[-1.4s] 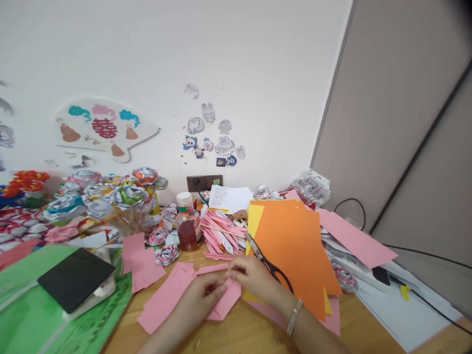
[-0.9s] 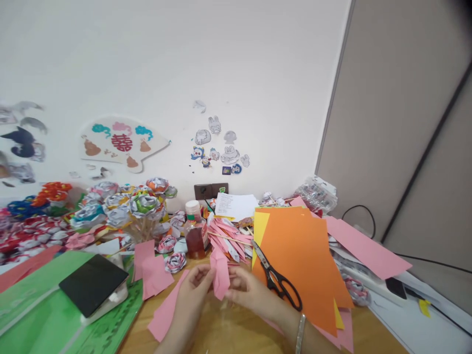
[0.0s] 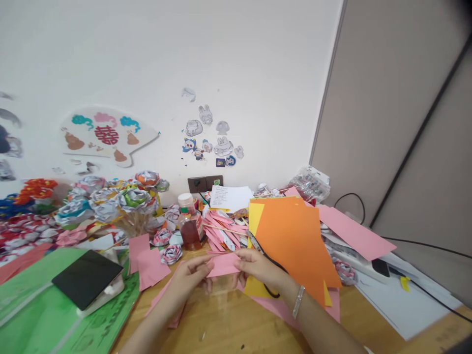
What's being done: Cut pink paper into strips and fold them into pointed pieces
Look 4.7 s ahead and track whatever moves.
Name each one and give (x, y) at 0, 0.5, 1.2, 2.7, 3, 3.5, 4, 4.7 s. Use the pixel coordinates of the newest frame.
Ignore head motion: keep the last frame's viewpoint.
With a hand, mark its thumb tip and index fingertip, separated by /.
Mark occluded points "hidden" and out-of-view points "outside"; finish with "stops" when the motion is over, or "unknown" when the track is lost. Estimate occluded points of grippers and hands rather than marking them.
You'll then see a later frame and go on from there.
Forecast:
left hand: (217, 263)/(221, 261) (219, 263)/(224, 264) (226, 272)/(229, 270) (222, 265)/(222, 275) (223, 266)/(226, 268) (221, 272)/(226, 264) (222, 266)/(225, 265) (220, 267)/(217, 262)
right hand: (233, 263)/(227, 267) (235, 261)/(225, 261) (229, 271)/(233, 281) (234, 266)/(229, 272) (231, 266)/(228, 271) (232, 265)/(227, 261) (230, 266)/(225, 262) (225, 272)/(226, 265)

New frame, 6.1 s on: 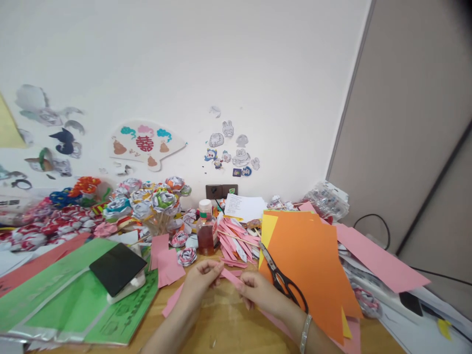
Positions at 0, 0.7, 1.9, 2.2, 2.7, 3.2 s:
left hand: (226, 262)/(221, 268) (232, 264)/(225, 282) (220, 257)/(212, 282) (223, 258)/(220, 284) (231, 266)/(223, 297) (224, 260)/(218, 291)

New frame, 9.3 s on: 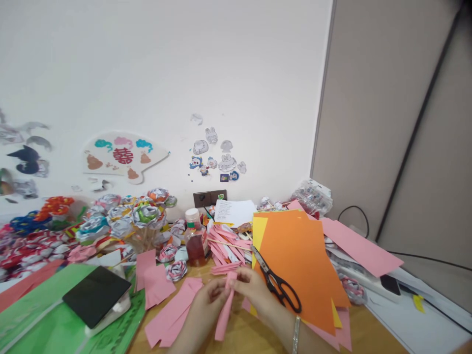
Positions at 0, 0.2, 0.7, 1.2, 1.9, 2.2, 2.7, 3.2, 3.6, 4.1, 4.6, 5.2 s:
pink paper piece: (226, 307) (227, 308) (229, 311) (228, 313) (234, 296) (230, 285) (230, 285) (231, 285) (232, 308) (227, 295) (224, 287) (228, 295)
left hand: (233, 286)/(237, 281) (233, 288)/(237, 284) (234, 291)/(232, 300) (240, 296)/(236, 306) (246, 325)/(245, 321) (245, 307)/(240, 307) (241, 306)/(236, 312) (242, 308)/(239, 313) (245, 318)/(242, 330) (235, 286)/(234, 297) (227, 280)/(227, 295) (231, 283)/(227, 296)
right hand: (227, 284)/(231, 284) (228, 281)/(232, 283) (228, 281)/(237, 283) (230, 281)/(237, 283) (234, 271)/(240, 275) (232, 274)/(231, 284) (224, 298)/(231, 306) (239, 265)/(240, 288) (236, 275)/(239, 295) (233, 275)/(231, 287) (237, 269)/(233, 286) (228, 282)/(237, 283)

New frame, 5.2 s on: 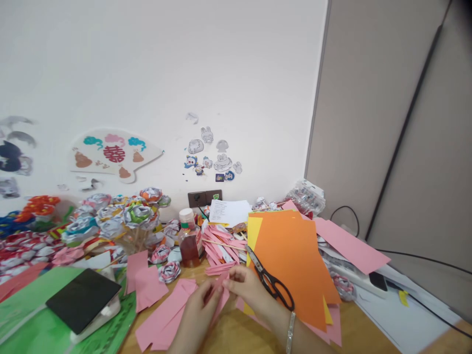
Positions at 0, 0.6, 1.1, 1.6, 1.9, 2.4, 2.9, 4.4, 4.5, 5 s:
pink paper piece: (222, 296) (219, 296) (221, 300) (221, 300) (221, 299) (219, 302) (216, 305) (227, 322) (229, 319) (229, 323)
left hand: (224, 284)/(221, 297) (222, 285)/(219, 296) (222, 287)/(222, 295) (222, 286)/(218, 298) (221, 287)/(213, 300) (222, 291)/(215, 301) (221, 288)/(216, 297) (228, 288)/(229, 302) (230, 288)/(230, 304) (229, 290)/(230, 305)
right hand: (222, 283)/(231, 284) (224, 279)/(228, 286) (225, 283)/(228, 285) (225, 279)/(228, 289) (226, 279)/(228, 290) (228, 279)/(232, 289) (223, 289)/(218, 283) (226, 285)/(224, 290) stops

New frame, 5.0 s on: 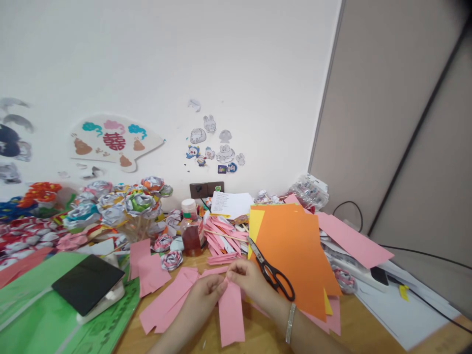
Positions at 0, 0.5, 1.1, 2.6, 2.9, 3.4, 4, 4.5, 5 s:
pink paper piece: (231, 311) (225, 305) (222, 273) (225, 291) (225, 293) (224, 299) (228, 303) (228, 300) (229, 304)
left hand: (231, 279)/(231, 294) (224, 272)/(224, 282) (210, 268)/(208, 269) (228, 278)/(231, 282) (230, 277)/(231, 279) (231, 279)/(231, 287) (224, 269)/(227, 285) (229, 274)/(231, 281) (231, 276)/(230, 286)
right hand: (228, 275)/(228, 278) (224, 275)/(226, 277) (234, 259)/(233, 265) (232, 262)/(228, 272) (233, 265)/(228, 268) (227, 274)/(227, 277) (222, 279)/(223, 279) (226, 274)/(226, 275) (227, 276)/(230, 276)

